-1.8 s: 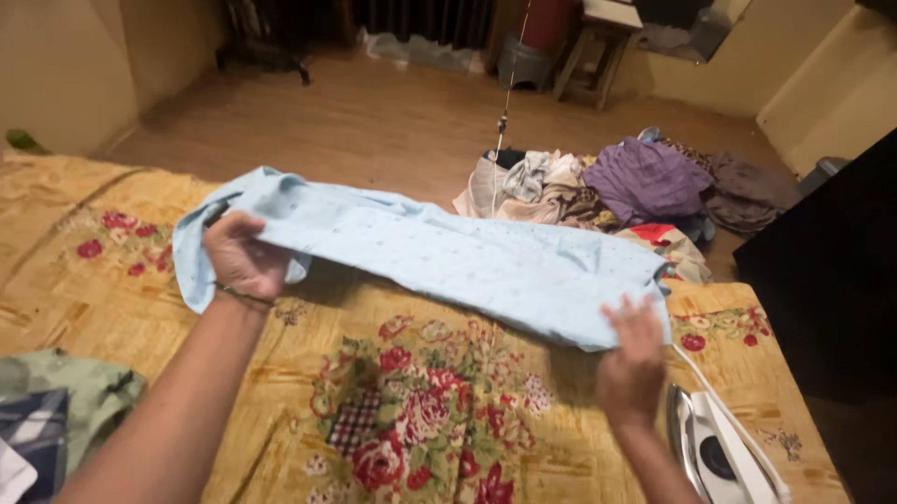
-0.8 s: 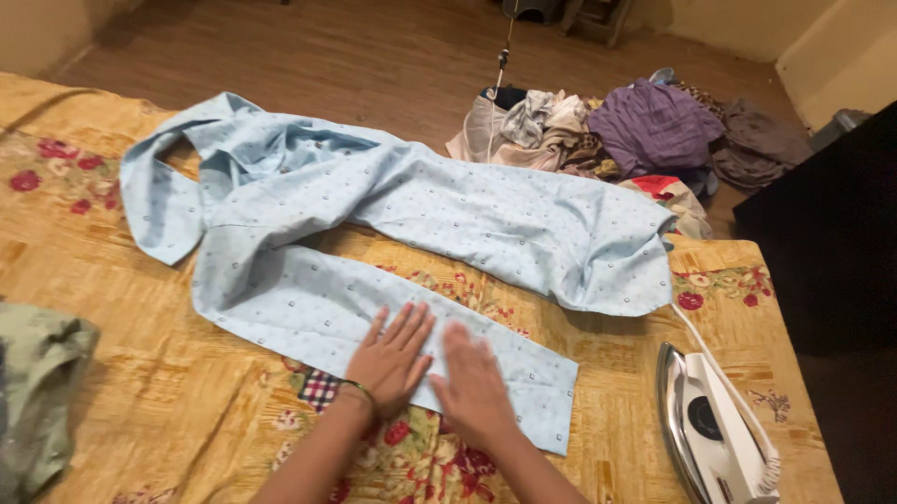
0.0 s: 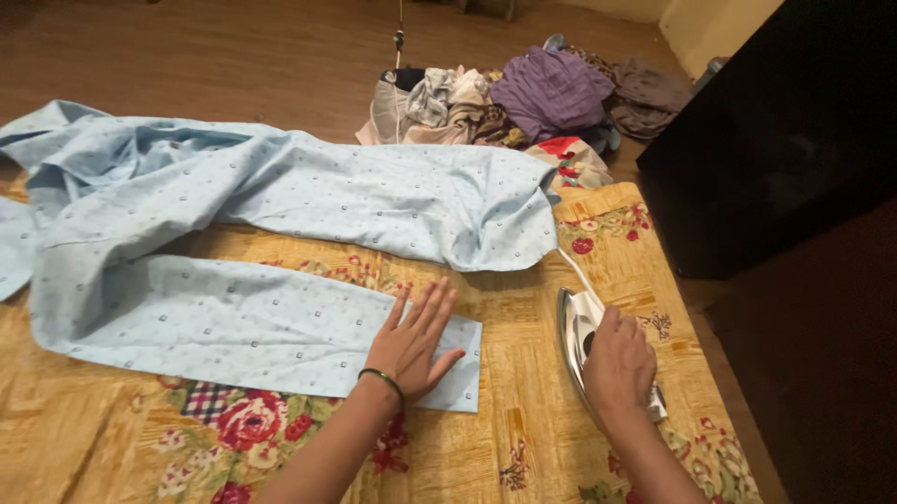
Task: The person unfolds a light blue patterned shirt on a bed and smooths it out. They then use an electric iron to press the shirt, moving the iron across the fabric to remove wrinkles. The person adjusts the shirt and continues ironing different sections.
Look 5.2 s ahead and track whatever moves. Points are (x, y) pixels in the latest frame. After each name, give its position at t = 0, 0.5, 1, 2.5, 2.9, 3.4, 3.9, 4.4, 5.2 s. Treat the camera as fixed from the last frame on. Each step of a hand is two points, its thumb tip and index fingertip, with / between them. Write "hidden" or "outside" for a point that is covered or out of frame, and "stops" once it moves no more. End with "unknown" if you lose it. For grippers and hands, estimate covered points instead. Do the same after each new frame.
light blue patterned shirt: (252, 185) (252, 185) (252, 185) (252, 185) (252, 185) (252, 185) (252, 185) (252, 185) (241, 199)
white electric iron: (600, 353) (565, 392) (433, 386) (359, 356) (321, 357) (312, 324) (286, 308) (290, 391) (239, 384)
left hand: (463, 349)/(449, 288) (321, 363)/(293, 306) (213, 365)/(175, 317) (183, 404)/(144, 351) (183, 383)/(131, 354) (175, 368)/(85, 352) (195, 366)/(96, 349) (170, 346)/(125, 351) (140, 334)/(119, 338)
right hand: (610, 338)/(612, 320) (572, 360)/(562, 352) (413, 400)/(427, 367) (324, 331)/(380, 331) (298, 351)/(328, 317) (273, 307)/(302, 294) (228, 293)/(271, 283) (283, 400)/(301, 371) (213, 397)/(250, 362)

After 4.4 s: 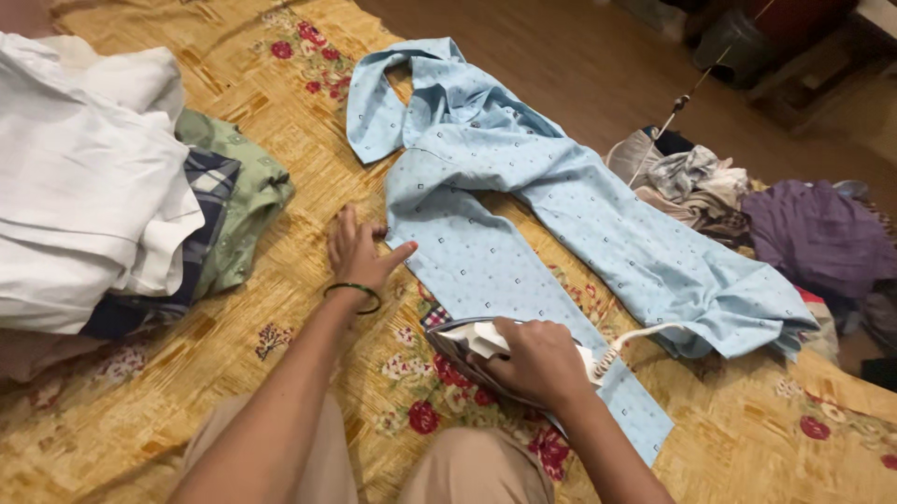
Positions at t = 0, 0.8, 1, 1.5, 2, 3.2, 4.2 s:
light blue patterned shirt: (530, 171) (528, 181) (527, 181) (521, 183) (539, 196) (568, 204) (543, 228)
white electric iron: (502, 357) (469, 323) (470, 299) (455, 298) (626, 422) outside outside
left hand: (414, 253)/(380, 235) (400, 231)/(384, 224) (393, 226)/(379, 224) (391, 217)/(378, 218) (485, 347)/(486, 283) (498, 345)/(497, 335) (459, 292)/(430, 270)
right hand: (484, 357)/(505, 344) (438, 317)/(469, 308) (451, 280)/(476, 279) (426, 284)/(461, 282) (617, 360)/(650, 388) (728, 503)/outside outside/(583, 500)

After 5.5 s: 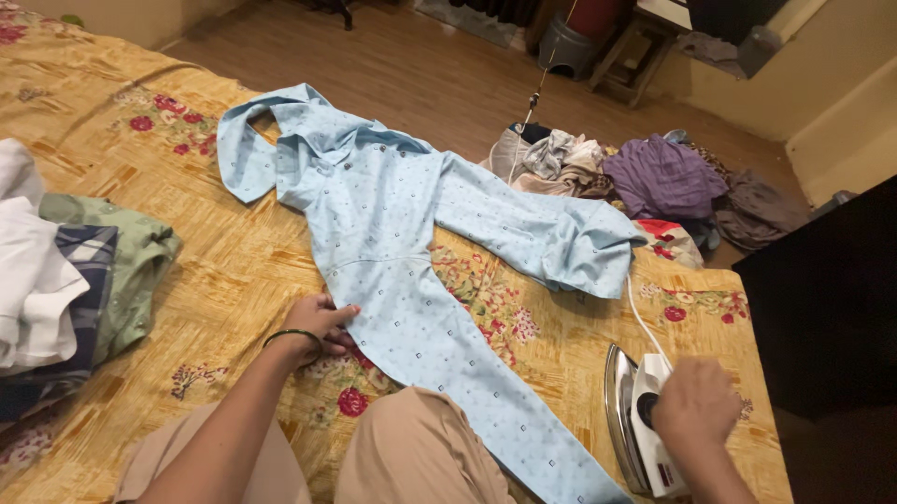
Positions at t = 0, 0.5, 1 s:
white electric iron: (645, 417) (627, 394) (420, 337)
left hand: (355, 311)/(348, 315) (342, 298)/(337, 303) (333, 269)/(326, 298)
right hand: (678, 394)/(688, 381) (630, 375)/(649, 371) (404, 315)/(420, 300)

